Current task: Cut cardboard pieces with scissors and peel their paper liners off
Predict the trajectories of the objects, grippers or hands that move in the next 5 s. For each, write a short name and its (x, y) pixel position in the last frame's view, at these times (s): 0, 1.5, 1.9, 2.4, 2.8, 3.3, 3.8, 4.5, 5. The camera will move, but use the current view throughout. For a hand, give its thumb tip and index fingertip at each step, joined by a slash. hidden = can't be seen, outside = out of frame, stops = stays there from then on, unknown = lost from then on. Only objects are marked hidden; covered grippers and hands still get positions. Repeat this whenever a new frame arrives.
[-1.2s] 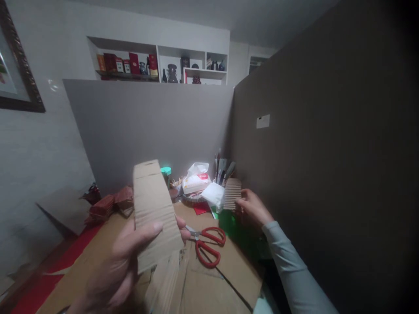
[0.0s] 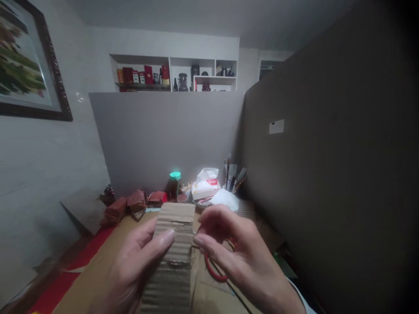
long cardboard strip with paper liner: (172, 257) (177, 279) (173, 276) (170, 288) (163, 283) (133, 218) (197, 251) (196, 244) (193, 247)
left hand: (176, 225)/(185, 208) (189, 256)/(203, 232) (183, 237)/(203, 235) (194, 234)/(200, 242) (182, 220)/(192, 213) (153, 217)/(156, 209) (199, 246)/(200, 264) (185, 223)/(186, 203) (188, 219)/(186, 209)
right hand: (193, 241)/(198, 235) (211, 231)/(207, 239) (205, 234)/(202, 221) (201, 238)/(200, 236) (200, 230)/(200, 227) (203, 220)/(208, 225) (203, 247)/(195, 213) (189, 260)/(188, 213) (185, 256)/(184, 218)

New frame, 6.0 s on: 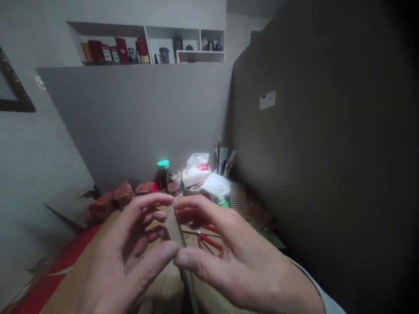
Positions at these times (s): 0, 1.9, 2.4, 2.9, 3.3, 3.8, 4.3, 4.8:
long cardboard strip with paper liner: (179, 244) (186, 248) (186, 248) (184, 244) (182, 242) (182, 242) (182, 248) (186, 258)
right hand: (171, 260)/(169, 211) (189, 253)/(199, 258) (189, 244)/(201, 261) (188, 246)/(202, 257) (190, 246)/(200, 253) (192, 255)/(196, 253) (198, 248)/(198, 248) (208, 228)/(212, 231)

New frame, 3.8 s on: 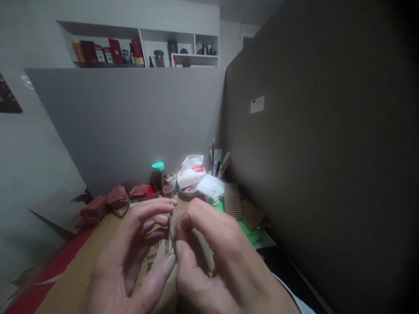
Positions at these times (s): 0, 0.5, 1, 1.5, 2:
long cardboard strip with paper liner: (174, 242) (174, 247) (178, 257) (172, 266) (169, 268)
left hand: (171, 232)/(167, 210) (164, 233)/(163, 208) (164, 254)/(156, 209) (158, 246)/(155, 203) (133, 254)/(150, 211)
right hand: (183, 254)/(187, 251) (189, 247)/(189, 247) (199, 228)/(202, 230) (219, 199)/(224, 205) (211, 215)/(207, 225)

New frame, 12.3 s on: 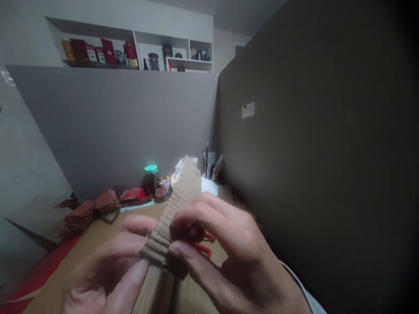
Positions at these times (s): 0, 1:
long cardboard strip with paper liner: (175, 212) (165, 220)
right hand: (174, 250)/(176, 248) (181, 232)/(180, 251)

